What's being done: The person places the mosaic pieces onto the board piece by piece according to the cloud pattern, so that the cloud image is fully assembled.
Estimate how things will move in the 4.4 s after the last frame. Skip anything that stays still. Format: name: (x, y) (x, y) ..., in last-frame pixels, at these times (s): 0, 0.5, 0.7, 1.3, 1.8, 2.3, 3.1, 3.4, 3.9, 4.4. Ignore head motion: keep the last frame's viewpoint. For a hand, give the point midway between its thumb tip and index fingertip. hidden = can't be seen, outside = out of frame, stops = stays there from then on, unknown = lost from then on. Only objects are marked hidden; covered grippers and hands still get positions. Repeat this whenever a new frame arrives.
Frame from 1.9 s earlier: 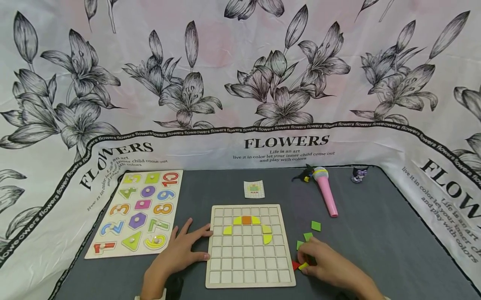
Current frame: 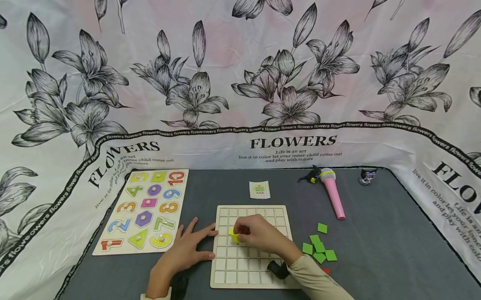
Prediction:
green square tile: (322, 227) (322, 227) (322, 227) (322, 227) (322, 227) (322, 227) (322, 227) (323, 227) (322, 226) (303, 220)
right hand: (240, 236) (237, 238) (237, 237) (237, 237) (247, 236) (270, 232) (313, 225) (321, 229) (322, 229) (306, 218)

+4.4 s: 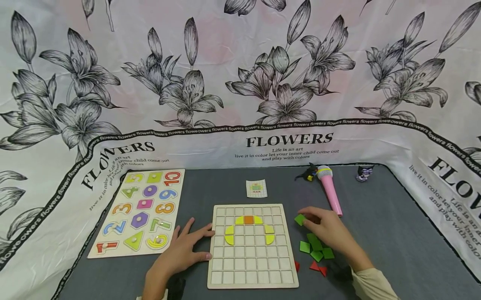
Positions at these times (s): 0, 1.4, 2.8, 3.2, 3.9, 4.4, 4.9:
green square tile: (300, 219) (239, 226) stops
right hand: (302, 216) (247, 223) (246, 225) (263, 222) (294, 223) (310, 232) (316, 245)

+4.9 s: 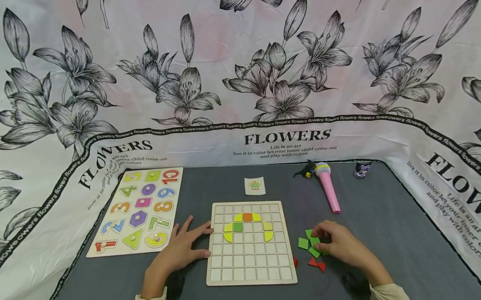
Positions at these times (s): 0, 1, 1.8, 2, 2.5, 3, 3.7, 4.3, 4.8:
green square tile: (315, 242) (292, 232) (263, 218) (255, 218) (246, 219) (246, 226) stops
right hand: (314, 241) (294, 226) (266, 215) (259, 214) (250, 217) (252, 222) (251, 223) (261, 220) (282, 219)

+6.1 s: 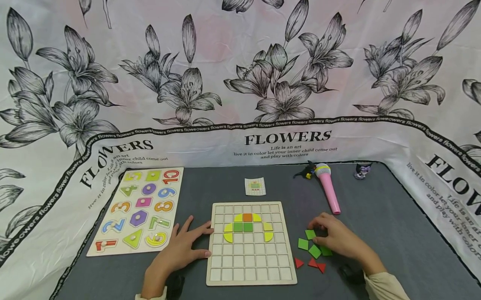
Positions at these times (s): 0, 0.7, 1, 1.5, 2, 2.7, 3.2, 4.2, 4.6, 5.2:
green square tile: (310, 234) (310, 230) (302, 228) (284, 225) (265, 224) (257, 226) stops
right hand: (311, 235) (313, 228) (306, 224) (289, 221) (270, 220) (262, 223) (261, 224) (288, 229) (301, 236) (305, 245)

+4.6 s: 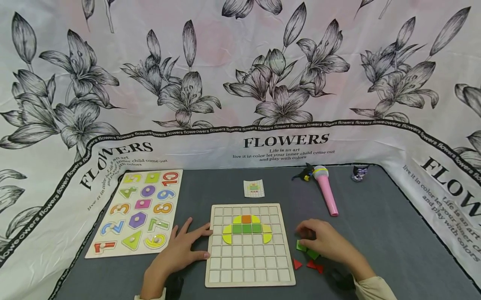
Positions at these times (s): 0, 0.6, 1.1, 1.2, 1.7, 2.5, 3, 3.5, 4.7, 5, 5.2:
green square tile: (301, 245) (301, 245) (296, 240) (293, 240) (275, 237) (248, 236) (237, 236) stops
right hand: (299, 238) (304, 246) (298, 238) (296, 237) (280, 233) (253, 232) (243, 233) (241, 235) (247, 233) (255, 230) (263, 229)

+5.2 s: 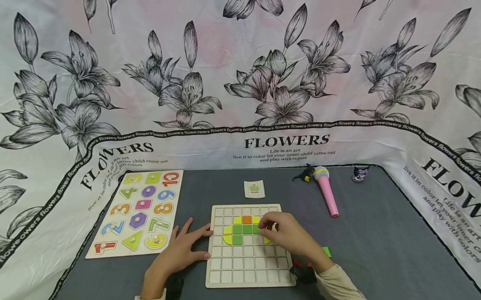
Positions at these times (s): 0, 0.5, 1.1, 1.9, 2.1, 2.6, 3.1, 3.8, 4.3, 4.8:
green square tile: (314, 254) (314, 254) (314, 254) (310, 250) (310, 248) (297, 245) (274, 242) (252, 238) (247, 239) (247, 239)
right hand: (263, 229) (286, 229) (303, 242) (309, 251) (309, 249) (300, 241) (278, 237) (257, 233) (251, 235) (252, 236)

